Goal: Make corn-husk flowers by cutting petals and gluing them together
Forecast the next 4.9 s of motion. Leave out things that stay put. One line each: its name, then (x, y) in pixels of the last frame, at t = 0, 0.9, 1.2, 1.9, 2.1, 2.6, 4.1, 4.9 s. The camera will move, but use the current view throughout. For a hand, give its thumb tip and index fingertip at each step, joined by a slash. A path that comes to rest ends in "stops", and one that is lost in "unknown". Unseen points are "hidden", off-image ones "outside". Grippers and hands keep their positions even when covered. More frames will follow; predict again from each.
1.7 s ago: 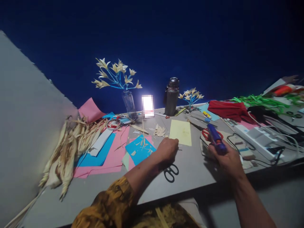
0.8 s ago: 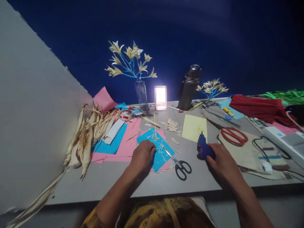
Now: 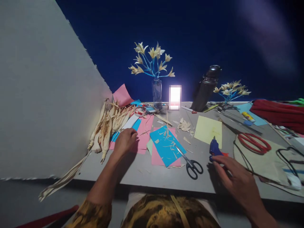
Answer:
blue hot glue gun: (216, 151) (221, 157) stops
thin corn-husk strip: hidden (147, 130) (159, 143) (162, 147) (161, 147) (171, 147) (168, 164) (167, 166)
left hand: (137, 134)/(138, 137) (149, 139)/(146, 140) (160, 149)/(155, 151) (163, 151)/(158, 153) (163, 150)/(158, 152) (129, 145)/(126, 149) (172, 162)/(170, 163) (170, 163)/(167, 165)
right hand: (217, 164)/(213, 159) (165, 149)/(163, 150) (161, 146)/(160, 148) (164, 150)/(164, 154) (164, 150)/(164, 155) (175, 149)/(174, 152) (164, 174)/(166, 176) (164, 175)/(162, 178)

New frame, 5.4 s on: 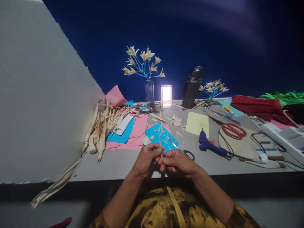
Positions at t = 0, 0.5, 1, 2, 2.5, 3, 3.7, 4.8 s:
thin corn-husk strip: (161, 153) (163, 155) (164, 159) (162, 156) (161, 158) (159, 155) (157, 155) (163, 151)
left hand: (164, 149)/(162, 150) (165, 154)/(158, 156) (166, 157)/(164, 157) (165, 152)/(163, 151) (165, 156)/(162, 155) (157, 141)/(155, 141) (159, 155)/(156, 158) (157, 150)/(159, 154)
right hand: (162, 160)/(158, 164) (162, 164)/(162, 168) (163, 168)/(163, 172) (164, 158)/(158, 167) (158, 169)/(165, 169) (161, 159)/(161, 166) (165, 147)/(162, 152) (170, 153)/(168, 156)

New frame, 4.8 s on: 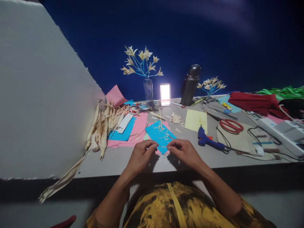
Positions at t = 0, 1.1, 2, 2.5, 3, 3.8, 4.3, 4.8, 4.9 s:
thin corn-husk strip: (162, 147) (165, 149) (164, 148) (163, 152) (162, 153) (163, 154) (166, 156) (164, 160) (164, 160)
left hand: (156, 145)/(159, 149) (163, 150)/(164, 150) (162, 150)/(165, 150) (161, 153)/(161, 156) (160, 147)/(158, 149) (161, 148)/(159, 151) (162, 149)/(160, 151) (160, 148)/(160, 151) (159, 148)/(159, 151)
right hand: (169, 148)/(168, 151) (167, 146)/(167, 151) (164, 149)/(164, 153) (165, 154)/(165, 158) (163, 153)/(164, 158) (160, 147)/(161, 155) (164, 152)/(166, 157) (161, 150)/(163, 158) (161, 152)/(163, 160)

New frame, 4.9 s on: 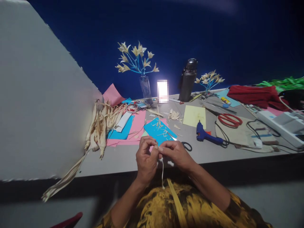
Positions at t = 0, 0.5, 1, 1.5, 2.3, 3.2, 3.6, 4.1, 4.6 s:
thin corn-husk strip: (161, 156) (160, 149) (160, 150) (160, 151) (161, 146) (168, 147) (170, 144) (168, 144) (172, 146)
left hand: (156, 145)/(156, 148) (157, 145)/(158, 148) (157, 148)/(158, 150) (154, 147)/(155, 150) (157, 147)/(159, 148) (168, 148)/(166, 151) (169, 144)/(167, 147) (167, 143)/(164, 148) (172, 146)/(167, 150)
right hand: (158, 149)/(160, 157) (160, 150)/(161, 155) (165, 154)/(161, 156) (171, 158)/(165, 162) (166, 148)/(163, 151) (168, 148)/(168, 149) (171, 145)/(169, 145) (170, 141)/(172, 145) (174, 139)/(169, 141)

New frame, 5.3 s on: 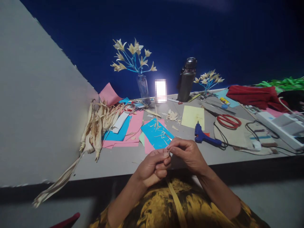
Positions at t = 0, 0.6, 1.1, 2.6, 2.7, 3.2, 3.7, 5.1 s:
thin corn-husk strip: (169, 151) (169, 151) (168, 154) (167, 155) (167, 153) (168, 150) (163, 148) (149, 134)
left hand: (170, 154)/(166, 160) (169, 152)/(165, 155) (167, 149)/(171, 155) (173, 160)/(165, 160) (172, 158)/(166, 159) (169, 153)/(167, 153) (164, 147)/(162, 150) (152, 136)/(147, 138)
right hand: (169, 148)/(169, 152) (169, 151)/(167, 150) (169, 151)/(170, 155) (169, 155)/(170, 155) (170, 153)/(170, 154) (169, 148)/(170, 149) (165, 148)/(165, 151) (192, 139)/(192, 142)

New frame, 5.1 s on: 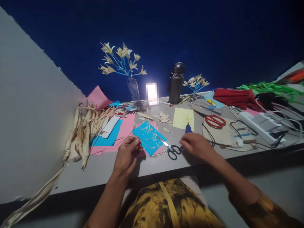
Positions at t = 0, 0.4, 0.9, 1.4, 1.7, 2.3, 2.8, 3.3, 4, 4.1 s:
black-handled scissors: (170, 148) (171, 149) (167, 152) (167, 152) (166, 151) (172, 148) (177, 146) (170, 140) stops
thin corn-husk strip: (139, 138) (135, 138) (147, 143) (149, 144) (147, 141) (131, 134) (140, 143) (154, 135) stops
left hand: (142, 140)/(137, 142) (138, 139)/(135, 141) (148, 140)/(145, 141) (152, 144)/(149, 144) (149, 139)/(145, 140) (131, 139)/(129, 141) (143, 142)/(140, 143) (157, 137)/(154, 138) stops
right hand: (183, 141)/(183, 143) (176, 152)/(179, 154) (175, 160)/(180, 157) (172, 158)/(176, 157) (173, 156)/(177, 157) (177, 154)/(179, 155) (182, 152)/(185, 154) (164, 141)/(163, 140) (154, 134)/(157, 136) (154, 133)/(157, 136)

